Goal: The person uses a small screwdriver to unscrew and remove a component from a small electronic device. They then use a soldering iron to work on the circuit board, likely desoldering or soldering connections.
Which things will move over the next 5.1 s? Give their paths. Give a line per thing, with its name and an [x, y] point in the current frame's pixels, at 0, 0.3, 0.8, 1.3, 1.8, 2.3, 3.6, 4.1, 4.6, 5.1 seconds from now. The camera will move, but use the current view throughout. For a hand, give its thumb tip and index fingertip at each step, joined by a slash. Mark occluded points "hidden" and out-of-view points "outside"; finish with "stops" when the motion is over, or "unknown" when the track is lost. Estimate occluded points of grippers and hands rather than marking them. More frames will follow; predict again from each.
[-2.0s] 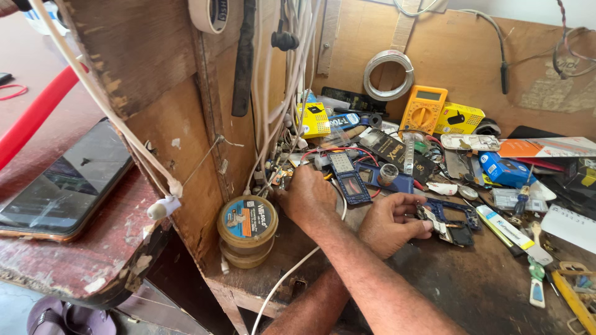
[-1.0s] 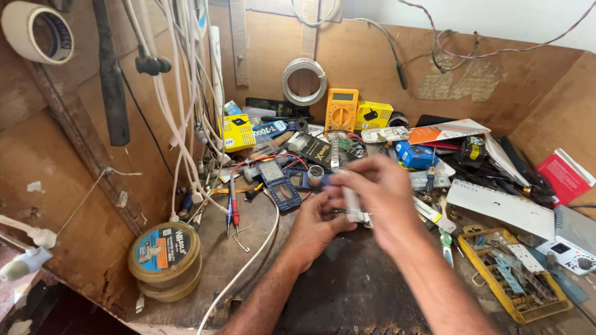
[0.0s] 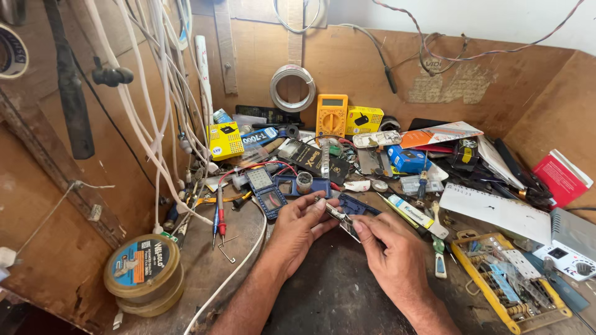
small phone circuit board: [341, 219] [337, 217] [332, 206] stops
thin metal screwdriver: [369, 229] [368, 230] [360, 214] [358, 221] [358, 222] [358, 222] [355, 221] [352, 219] [357, 218] [352, 222]
left hand: [320, 200]/[326, 196] [319, 201]/[325, 193] [315, 194]/[316, 185] [314, 196]/[316, 184] [314, 196]/[316, 184] [313, 194]/[317, 187] [314, 194]/[316, 186] [315, 193]/[317, 189] [317, 194]/[320, 191] [316, 193]/[323, 194]
right hand: [357, 226]/[358, 218] [351, 226]/[355, 219] [347, 209]/[350, 206] [341, 216]/[343, 211] [340, 218]/[343, 213] [340, 217]/[343, 212] [339, 218]/[342, 213] [338, 216]/[342, 210] stops

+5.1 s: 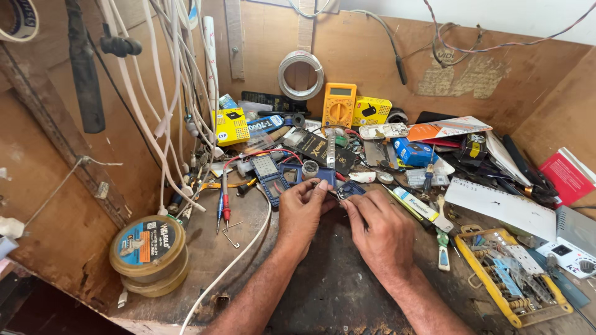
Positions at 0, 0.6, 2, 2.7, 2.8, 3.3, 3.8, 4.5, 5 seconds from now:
thin metal screwdriver: [359, 213] [364, 212] [377, 203] [362, 211] [362, 211] [366, 209] [372, 203] [363, 216] [363, 215]
left hand: [323, 183]/[329, 184] [322, 187]/[327, 178] stops
right hand: [345, 204]/[353, 201] [346, 209]/[350, 204] [367, 200]/[364, 189] [348, 213]/[351, 202] [347, 213]/[351, 202] [361, 202]/[361, 199] [361, 200]/[357, 187] [351, 212]/[356, 208] [353, 212]/[358, 206]

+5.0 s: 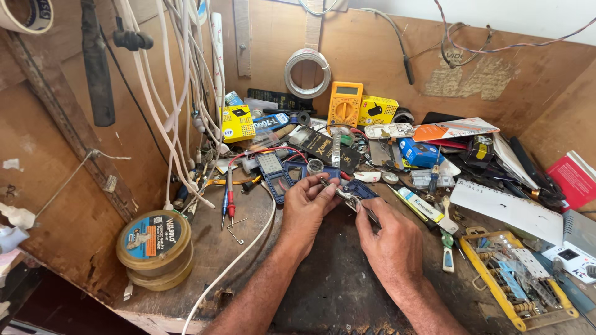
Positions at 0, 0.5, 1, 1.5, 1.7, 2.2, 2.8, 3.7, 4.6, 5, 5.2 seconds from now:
dark blue phone housing frame: [363, 191] [363, 191] [368, 191] [381, 192] stops
left hand: [330, 186]/[329, 176] [333, 184]/[331, 179] [334, 185]/[330, 180] [349, 196]/[344, 185] [334, 185]/[331, 177] [331, 188]/[329, 174] [333, 186]/[329, 176] [333, 185]/[330, 179] [332, 185]/[330, 181] [333, 183]/[330, 178] [334, 182]/[331, 175]

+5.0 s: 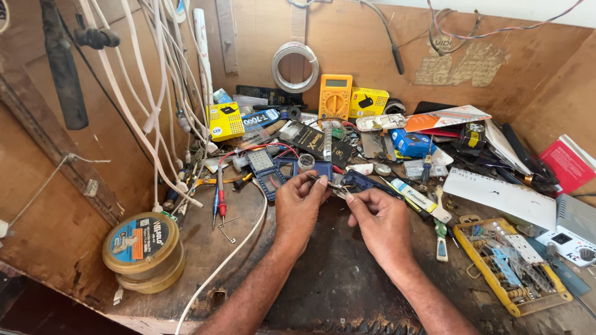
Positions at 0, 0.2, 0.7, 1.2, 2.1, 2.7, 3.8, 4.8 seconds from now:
thin metal screwdriver: [362, 203] [362, 204] [365, 207] [361, 210] [358, 209] [362, 205] [348, 199] [350, 202]
left hand: [322, 179]/[319, 174] [322, 177]/[320, 171] [321, 179]/[318, 170] [321, 178]/[317, 170] [323, 177]/[317, 172] [324, 178]/[325, 174] [324, 178]/[324, 175] [324, 177]/[333, 178]

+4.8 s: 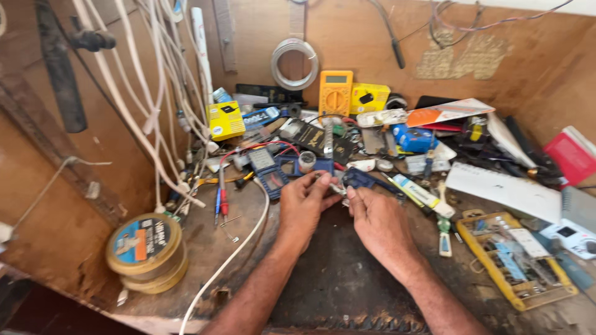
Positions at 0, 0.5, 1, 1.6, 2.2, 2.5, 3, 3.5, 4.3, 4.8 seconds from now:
left hand: [325, 175]/[334, 177] [325, 175]/[327, 174] [327, 176]/[328, 174] [327, 178]/[326, 173] [321, 174]/[332, 176] [317, 173]/[325, 174] [323, 175]/[324, 169] [323, 176]/[323, 170] [325, 177]/[324, 173] [324, 177]/[327, 179]

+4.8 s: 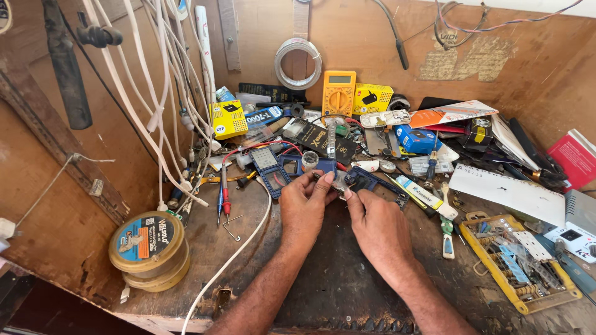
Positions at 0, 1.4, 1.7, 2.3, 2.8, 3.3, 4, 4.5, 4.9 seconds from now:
thin metal screwdriver: hidden hidden [369, 197] [362, 203] [363, 204] [361, 203] [357, 201] [352, 192] [349, 194]

